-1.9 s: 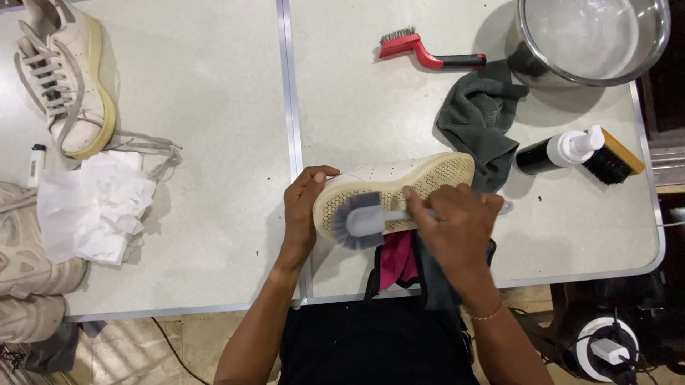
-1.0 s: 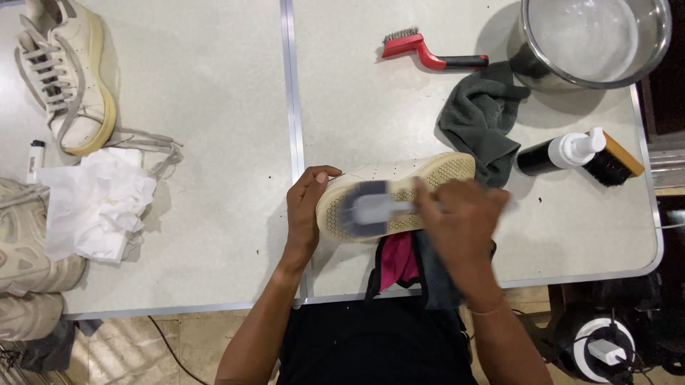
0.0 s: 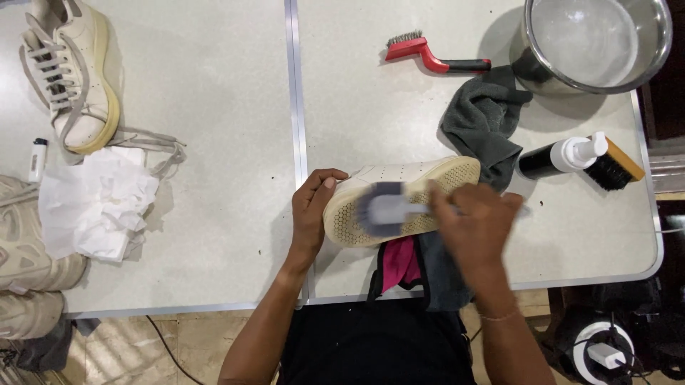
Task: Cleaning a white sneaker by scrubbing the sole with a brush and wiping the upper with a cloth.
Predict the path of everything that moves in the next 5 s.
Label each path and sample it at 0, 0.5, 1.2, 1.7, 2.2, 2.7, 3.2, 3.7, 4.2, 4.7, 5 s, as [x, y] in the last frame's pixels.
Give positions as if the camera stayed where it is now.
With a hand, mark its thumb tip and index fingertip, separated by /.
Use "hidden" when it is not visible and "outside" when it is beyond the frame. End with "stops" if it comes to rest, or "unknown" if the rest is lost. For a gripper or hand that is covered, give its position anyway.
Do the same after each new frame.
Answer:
gray long-handled scrub brush: [427, 210] [448, 214] [408, 217] [404, 224] [409, 225] [440, 214] [460, 212] [485, 207] [485, 207] [482, 204] [491, 193]
right hand: [431, 187]/[447, 206] [451, 196]/[462, 213] [411, 193]/[426, 215] [406, 203]/[423, 223] [413, 202]/[431, 222] [443, 195]/[456, 214] [462, 192]/[471, 213] [489, 184]/[499, 224] [489, 185]/[497, 216] [487, 182]/[492, 216] [499, 170]/[492, 204]

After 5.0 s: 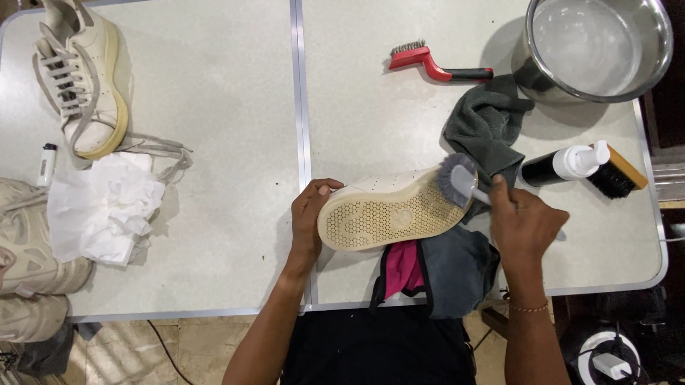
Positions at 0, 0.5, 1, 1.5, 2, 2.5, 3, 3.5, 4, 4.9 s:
white sneaker without laces: [395, 209] [396, 207] [395, 206] [398, 204] [398, 205] [367, 208] [358, 205] [352, 202] [353, 204] [358, 204]
gray long-handled scrub brush: [491, 201] [494, 210] [489, 219] [482, 225] [502, 216] [478, 204] [477, 200] [479, 196] [478, 194] [465, 214]
left hand: [323, 188]/[340, 187] [322, 185]/[341, 186] [326, 185]/[340, 188] [328, 185]/[341, 186] [324, 183]/[341, 184] [288, 203]/[304, 200] [287, 191]/[300, 189] [289, 180]/[302, 179] stops
right hand: [499, 178]/[493, 212] [505, 190]/[505, 217] [496, 200]/[502, 229] [490, 204]/[498, 235] [512, 198]/[514, 221] [486, 184]/[483, 207] [487, 180]/[484, 203] [481, 178]/[489, 201] [474, 170]/[486, 200] [458, 189]/[479, 213]

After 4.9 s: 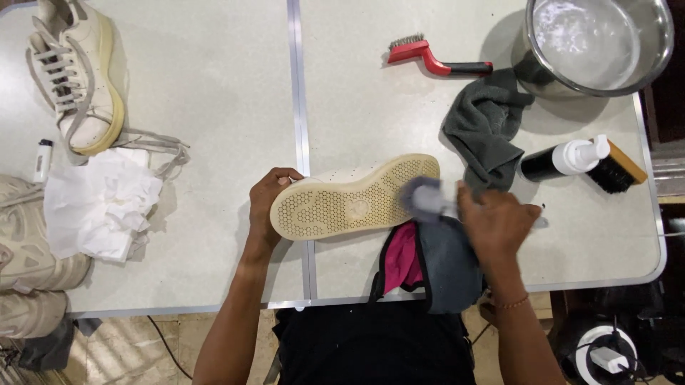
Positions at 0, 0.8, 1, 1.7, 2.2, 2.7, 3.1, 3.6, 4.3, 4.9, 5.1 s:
white sneaker without laces: [356, 200] [354, 200] [360, 202] [369, 205] stops
gray long-handled scrub brush: [463, 210] [448, 192] [469, 207] [468, 193] [466, 191] [467, 200] [481, 196] [479, 200] [425, 227] [445, 213] [409, 209]
left hand: [288, 179]/[303, 177] [287, 180]/[303, 177] [292, 183]/[305, 180] [301, 187]/[316, 183] stops
right hand: [457, 184]/[478, 209] [447, 166]/[458, 196] [469, 185]/[479, 207] [469, 171]/[477, 194] [470, 168]/[475, 198] [471, 175]/[477, 205] [484, 172]/[487, 204] [483, 178]/[486, 205] [421, 204]/[439, 227] [443, 190]/[457, 216] [408, 185]/[428, 210]

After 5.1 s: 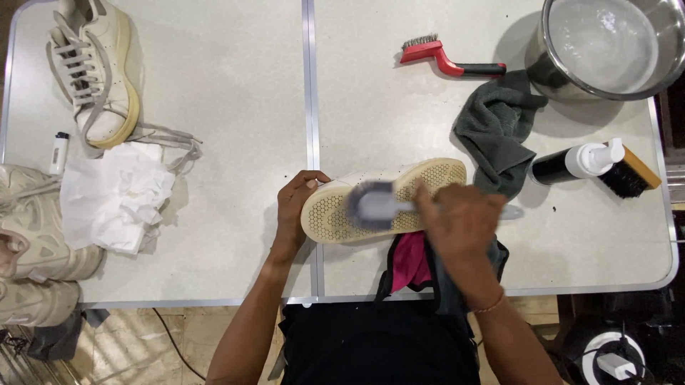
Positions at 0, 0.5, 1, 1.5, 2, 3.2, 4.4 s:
gray long-handled scrub brush: [420, 207] [398, 216] [395, 218] [395, 224] [383, 233] [427, 88] [437, 100]
dark gray-green cloth: [498, 129] [498, 129] [498, 129] [498, 129] [498, 129] [498, 129] [503, 147]
right hand: [419, 183]/[438, 209] [393, 194]/[412, 216] [390, 193]/[410, 219] [386, 201]/[408, 224] [374, 212]/[399, 228] [420, 100]/[434, 86] [490, 157]/[497, 174]

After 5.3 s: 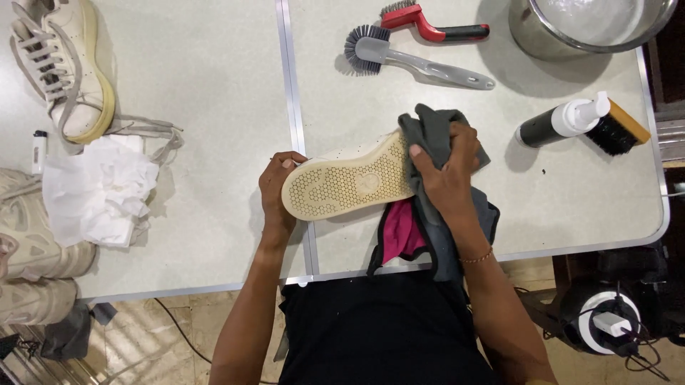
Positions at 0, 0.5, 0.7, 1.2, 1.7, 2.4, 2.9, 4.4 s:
white sneaker without laces: [364, 178] [367, 179] [342, 187] [385, 172] [377, 176] [413, 167] [378, 178] [368, 139]
dark gray-green cloth: [437, 139] [430, 149] [403, 163] [310, 213] [466, 135] [341, 183] [514, 130] [402, 191]
blue-gray and pink cloth: [432, 233] [432, 233] [432, 233] [432, 233] [432, 233] [432, 233] [432, 233] [421, 248]
left hand: [286, 162]/[301, 161] [288, 167]/[305, 164] [291, 168]/[306, 164] [299, 164]/[312, 162] [298, 166]/[311, 163] [300, 164]/[313, 162] [305, 166]/[313, 167] [341, 198]/[329, 180]
right hand: [418, 144]/[439, 130] [398, 155]/[415, 148] [351, 187]/[369, 170] [267, 278]/[274, 235] [454, 131]/[475, 120] [297, 238]/[309, 213] [540, 138]/[560, 103] [390, 197]/[388, 181]

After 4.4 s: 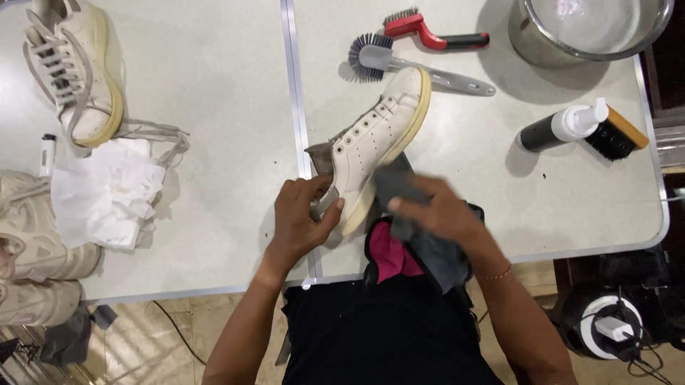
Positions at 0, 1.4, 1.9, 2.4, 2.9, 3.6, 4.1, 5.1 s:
white sneaker without laces: [370, 144] [381, 153] [352, 146] [362, 149] [364, 161] [364, 163] [372, 164] [357, 171]
gray long-handled scrub brush: [430, 76] [430, 76] [430, 76] [430, 76] [416, 73] [405, 71] [414, 103] [429, 184]
dark gray-green cloth: [404, 195] [485, 155] [485, 154] [486, 146] [490, 138] stops
blue-gray and pink cloth: [422, 250] [458, 200] [456, 198] [512, 208] [512, 198] stops
left hand: [343, 202]/[331, 184] [308, 175]/[332, 174] [328, 144]/[308, 154] [338, 142]/[338, 139] [337, 155]/[335, 133] [357, 154]/[341, 157] [378, 114]/[376, 156] [368, 216]/[368, 177]
right hand: [391, 201]/[389, 186] [474, 200]/[492, 174] [466, 197]/[503, 167] [416, 187]/[428, 166] [420, 95]/[427, 67] [411, 86]/[414, 73] [429, 123]/[426, 116] [423, 177]/[444, 183]

